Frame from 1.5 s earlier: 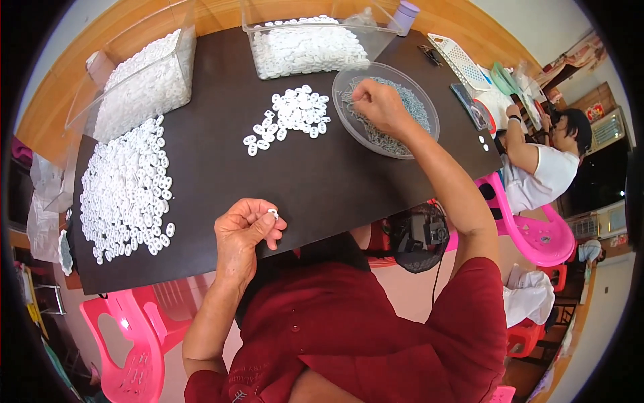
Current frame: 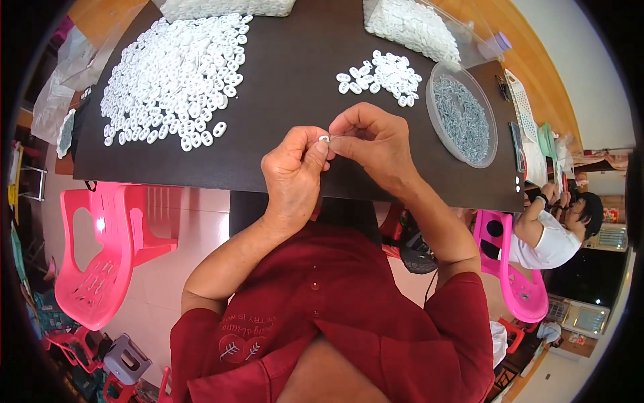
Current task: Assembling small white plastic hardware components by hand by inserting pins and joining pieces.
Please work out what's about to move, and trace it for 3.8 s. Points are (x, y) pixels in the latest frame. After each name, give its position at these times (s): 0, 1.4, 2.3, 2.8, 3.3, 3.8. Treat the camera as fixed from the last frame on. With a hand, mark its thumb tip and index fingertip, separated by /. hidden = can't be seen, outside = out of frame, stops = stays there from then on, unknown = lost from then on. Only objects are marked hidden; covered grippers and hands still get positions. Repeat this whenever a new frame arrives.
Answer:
white oval plastic shell: (324, 139) (307, 126) stops
left hand: (326, 140)/(329, 137) (307, 126)/(311, 123) (301, 120)/(308, 119) (302, 119)/(309, 118) (305, 124)/(311, 121) (304, 126)/(311, 124)
right hand: (333, 142)/(333, 131) (321, 127)/(318, 117) (363, 86)/(362, 85) (325, 118)/(322, 110) (324, 124)/(323, 119) (324, 126)/(324, 122)

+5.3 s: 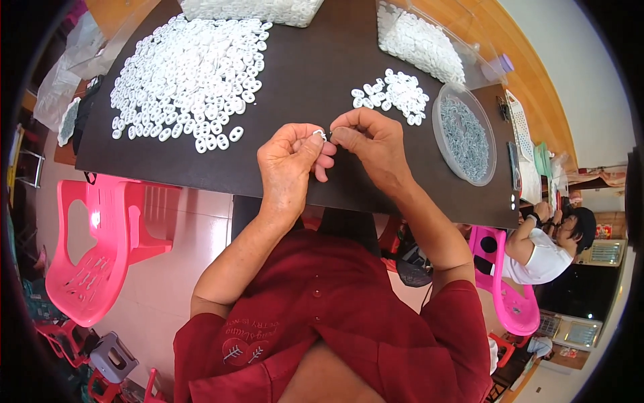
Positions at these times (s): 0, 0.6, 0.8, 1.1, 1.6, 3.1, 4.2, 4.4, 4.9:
white oval plastic shell: (319, 134) (319, 136) (319, 137) (318, 139) (320, 137) (314, 135) (326, 140) (324, 138) (328, 145)
white two-hole plastic insert: (357, 103) (357, 103) (357, 103) (357, 103) (357, 103) (357, 103) (346, 126) (346, 131) (339, 131)
left hand: (319, 132)/(324, 133) (318, 133)/(323, 135) (319, 135)/(324, 137) (318, 140)/(326, 142) (319, 135)/(323, 136) (312, 134)/(317, 131) (322, 134)/(325, 133) (322, 137)/(326, 134) (329, 144)/(328, 133)
right hand: (338, 131)/(335, 128) (331, 135)/(329, 131) (331, 137)/(329, 133) (331, 136)/(330, 136) (333, 131)/(332, 132) (371, 103)/(369, 97) (352, 131)/(349, 118) (353, 132)/(347, 123) (347, 133)/(343, 123)

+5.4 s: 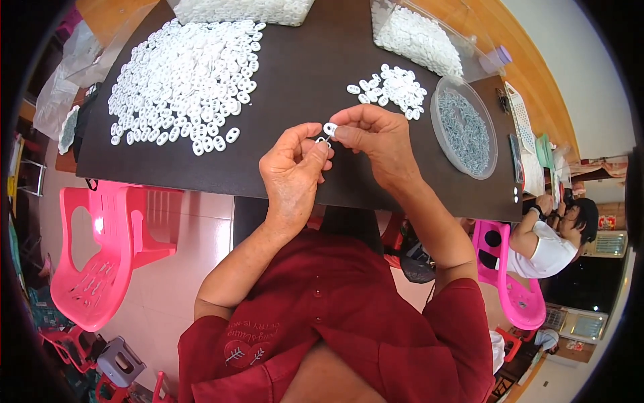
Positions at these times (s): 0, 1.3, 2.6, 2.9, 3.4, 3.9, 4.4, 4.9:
white two-hole plastic insert: (330, 129) (323, 134) (326, 136) (326, 134) (324, 135) (318, 137) stops
left hand: (324, 143)/(321, 129) (318, 139)/(322, 126) (319, 137)/(322, 129) (318, 135)/(323, 125) (312, 138)/(317, 120) (307, 141)/(314, 128) (303, 141)/(311, 130) (302, 140)/(311, 133)
right hand: (337, 131)/(335, 120) (329, 151)/(325, 127) (325, 148)/(331, 126) (323, 146)/(330, 124) (324, 145)/(331, 123) (321, 144)/(326, 127) stops

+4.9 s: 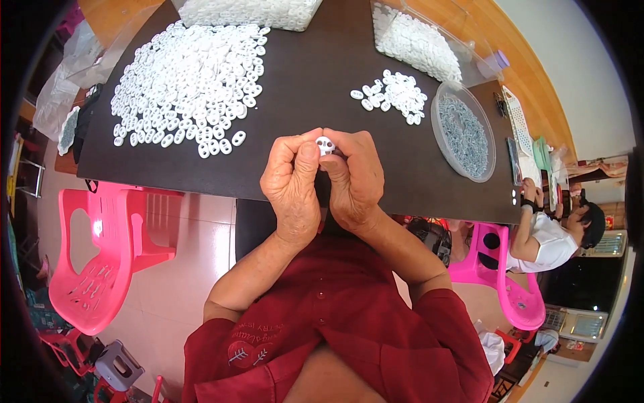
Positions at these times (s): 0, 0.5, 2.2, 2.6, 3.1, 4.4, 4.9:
white oval plastic shell: (324, 149) (323, 151) (329, 146) (328, 144) (329, 144) (345, 132) (378, 130)
white two-hole plastic insert: (325, 144) (324, 146) (330, 142) (330, 139) (329, 141) (346, 129) (379, 126)
left hand: (310, 144)/(318, 137) (309, 146)/(317, 141) (316, 139)/(325, 140) (310, 138)/(321, 135) (312, 139)/(322, 137) (334, 124)/(343, 120) (370, 126)/(378, 116)
right hand: (324, 151)/(330, 132) (325, 151)/(328, 136) (332, 144)/(333, 135) (322, 151)/(333, 129) (322, 150)/(333, 135) (349, 141)/(349, 125) (385, 136)/(382, 122)

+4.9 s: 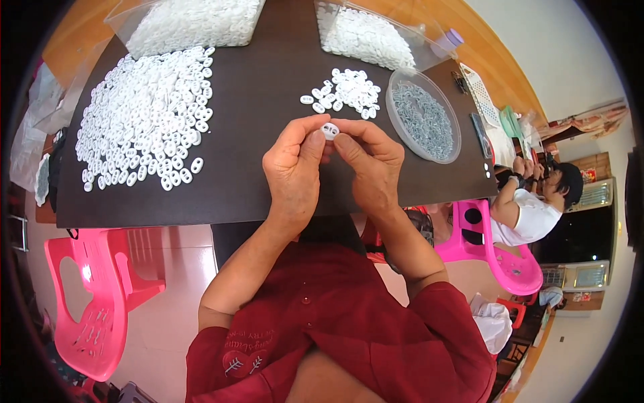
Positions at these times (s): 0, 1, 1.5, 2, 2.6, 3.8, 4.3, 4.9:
white oval plastic shell: (329, 133) (377, 125) (282, 104) (266, 107) hidden hidden hidden hidden
white two-hole plastic insert: (330, 129) (379, 121) (283, 100) (267, 102) hidden hidden hidden hidden
left hand: (320, 131)/(327, 120) (369, 122)/(378, 111) (268, 104)/(274, 97) (254, 106)/(260, 101) (291, 128)/(292, 118) (321, 87)/(319, 82) (324, 90)/(317, 83) (319, 91)/(314, 87)
right hand: (338, 137)/(333, 124) (386, 130)/(383, 121) (294, 107)/(290, 100) (278, 107)/(274, 101) (403, 24)/(405, 24) (418, 92)/(420, 91) (421, 109)/(422, 109) (385, 98)/(386, 98)

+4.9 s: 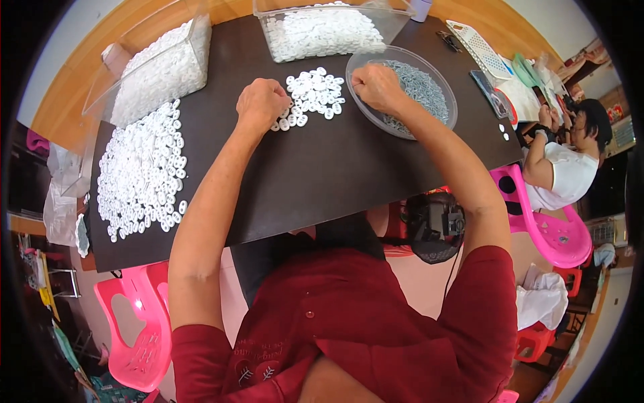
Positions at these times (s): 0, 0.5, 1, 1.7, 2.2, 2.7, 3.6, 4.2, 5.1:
white oval plastic shell: hidden (278, 115) (276, 147) (263, 168) (259, 172) (251, 174) (254, 178) (247, 176) (253, 181)
small metal spring pin: hidden hidden hidden (271, 163) (264, 168) (255, 171) (252, 170) (250, 169) (254, 175)
white two-hole plastic insert: (257, 125) (257, 125) (257, 125) (257, 125) (257, 125) (257, 125) (257, 125) (256, 139) (255, 165)
left hand: (283, 103)/(278, 102) (275, 107)/(276, 108) (278, 148)/(279, 142) (265, 167)/(268, 165) (262, 173)/(263, 169) (252, 175)/(254, 169) (256, 179)/(257, 175) (245, 176)/(249, 171) (249, 180)/(248, 168)
right hand: (357, 86)/(359, 85) (375, 80)/(378, 81) (333, 117)/(330, 110) (276, 164)/(272, 151) (269, 170)/(264, 157) (259, 172)/(253, 163) (262, 170)/(264, 169) (264, 124)/(265, 119) (257, 159)/(255, 156)

